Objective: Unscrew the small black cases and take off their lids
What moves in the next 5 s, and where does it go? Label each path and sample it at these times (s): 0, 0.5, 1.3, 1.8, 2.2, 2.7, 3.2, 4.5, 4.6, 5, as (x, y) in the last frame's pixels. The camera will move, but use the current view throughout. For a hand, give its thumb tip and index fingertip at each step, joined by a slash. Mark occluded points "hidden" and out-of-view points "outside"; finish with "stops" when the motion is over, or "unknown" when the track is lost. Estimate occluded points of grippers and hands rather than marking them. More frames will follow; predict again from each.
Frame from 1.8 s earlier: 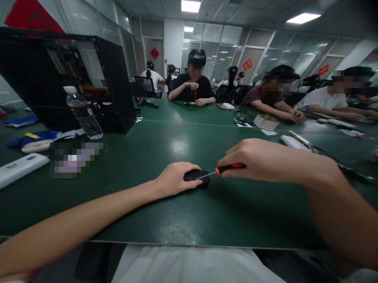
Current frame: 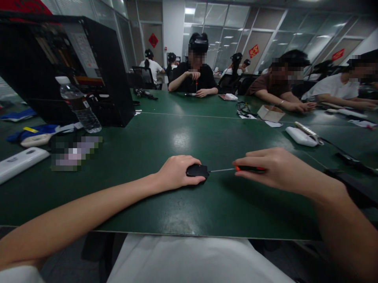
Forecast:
orange and black screwdriver: (239, 168) (218, 166) (232, 161) (224, 163) (213, 169) (210, 161) (204, 160) (207, 161) stops
small black case with circuit board: (198, 174) (195, 170) (195, 170) (195, 170) (195, 170) (192, 171) (194, 173) (188, 169) (188, 169) (184, 170)
flat black case lid: (197, 169) (194, 166) (194, 166) (194, 165) (194, 164) (190, 163) (192, 164) (184, 145) stops
left hand: (203, 180)/(200, 167) (201, 176)/(198, 165) (201, 176)/(197, 164) (201, 176)/(197, 163) (202, 174)/(199, 162) (186, 169)/(186, 159) (188, 172)/(188, 161) (180, 142)/(182, 154) (180, 141)/(182, 153) (179, 140)/(181, 149)
right hand: (239, 173)/(233, 170) (235, 168)/(228, 175) (233, 161)/(231, 161) (221, 169)/(225, 171) (211, 175)/(212, 172) (212, 166)/(209, 160) (208, 164)/(203, 159) (209, 167)/(204, 159) (208, 166)/(203, 159) (186, 179)/(183, 162)

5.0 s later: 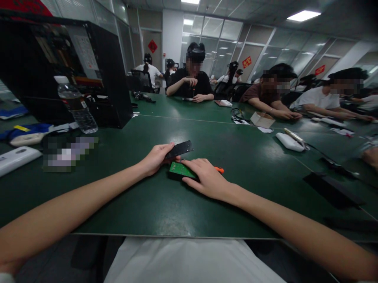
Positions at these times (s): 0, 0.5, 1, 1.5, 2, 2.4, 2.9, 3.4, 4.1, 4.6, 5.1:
small black case with circuit board: (181, 171) (261, 132) (291, 157) (294, 161) stops
flat black case lid: (180, 149) (185, 154) (187, 158) (189, 168) (304, 134) (298, 153) (293, 155) (298, 152) (297, 152) (294, 153) (292, 153)
left hand: (177, 141)/(179, 151) (182, 153)/(185, 153) (183, 161)/(185, 156) (187, 172)/(192, 173) (185, 165)/(192, 160) (186, 166)/(192, 165) (187, 168)/(192, 169) (187, 169)/(192, 170) (186, 171)/(192, 173) stops
right hand: (183, 180)/(180, 163) (257, 135)/(264, 132) (269, 141)/(283, 143) (191, 172)/(192, 174) (303, 140)/(307, 140) (296, 154)/(299, 154) (292, 155)/(297, 157) (307, 150)/(307, 151) (296, 154)/(302, 155) (291, 154)/(294, 152) (290, 153)/(296, 155)

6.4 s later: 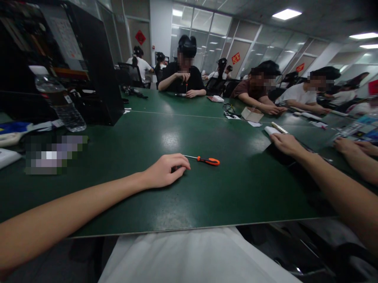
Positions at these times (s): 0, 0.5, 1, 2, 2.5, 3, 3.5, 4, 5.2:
orange and black screwdriver: (203, 160) (203, 160) (203, 160) (201, 157) (214, 143) (205, 139) (207, 140) (211, 138) (197, 146)
small black case with circuit board: (304, 178) (251, 178) (193, 177) (189, 173) stops
flat black case lid: (306, 173) (253, 172) (193, 170) (189, 167) stops
left hand: (185, 169)/(191, 173) (185, 166)/(190, 169) (194, 187)/(199, 164) (192, 176)/(193, 164) (193, 176)/(195, 165) (193, 176)/(195, 165) (192, 176)/(194, 165) stops

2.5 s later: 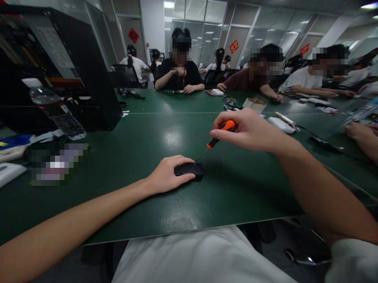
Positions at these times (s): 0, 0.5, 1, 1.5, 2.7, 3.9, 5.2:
orange and black screwdriver: (213, 142) (203, 139) (206, 140) (209, 138) (194, 148) (192, 153) (197, 158)
right hand: (210, 134)/(216, 135) (193, 132)/(202, 135) (210, 140)/(202, 138) (206, 144)/(199, 144) (194, 148)/(192, 149) (196, 158)/(182, 154) (198, 155)/(191, 156)

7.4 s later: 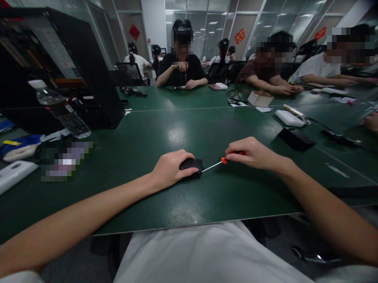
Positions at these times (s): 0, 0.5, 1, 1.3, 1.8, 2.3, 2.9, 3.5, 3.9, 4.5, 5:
orange and black screwdriver: (226, 160) (216, 158) (214, 158) (208, 159) (201, 158) (206, 160) (205, 150) stops
left hand: (197, 170)/(194, 161) (196, 175)/(196, 161) (186, 171)/(187, 160) (188, 171)/(188, 160) (188, 173)/(188, 161) (188, 173)/(189, 162) (190, 172)/(190, 161) (189, 174)/(190, 161) (185, 173)/(186, 160) (184, 172)/(186, 160) (181, 172)/(185, 159)
right hand: (224, 158)/(225, 162) (214, 157)/(216, 159) (215, 162)/(212, 157) (210, 163)/(209, 158) (204, 163)/(199, 160) (207, 166)/(203, 163) (210, 156)/(208, 150) (203, 172)/(200, 162) stops

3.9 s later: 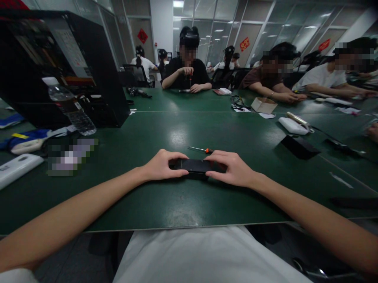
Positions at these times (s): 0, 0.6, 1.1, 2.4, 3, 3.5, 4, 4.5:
left hand: (187, 174)/(189, 162) (186, 173)/(189, 161) (183, 173)/(188, 161) (177, 173)/(190, 161) (181, 165)/(190, 162) (182, 164)/(190, 160) (185, 167)/(191, 160) (186, 167)/(193, 162)
right hand: (206, 174)/(204, 163) (206, 174)/(203, 163) (206, 174)/(203, 163) (206, 174)/(204, 164) (206, 174)/(203, 164) (206, 173)/(204, 165) (207, 170)/(205, 163) (208, 166)/(205, 160)

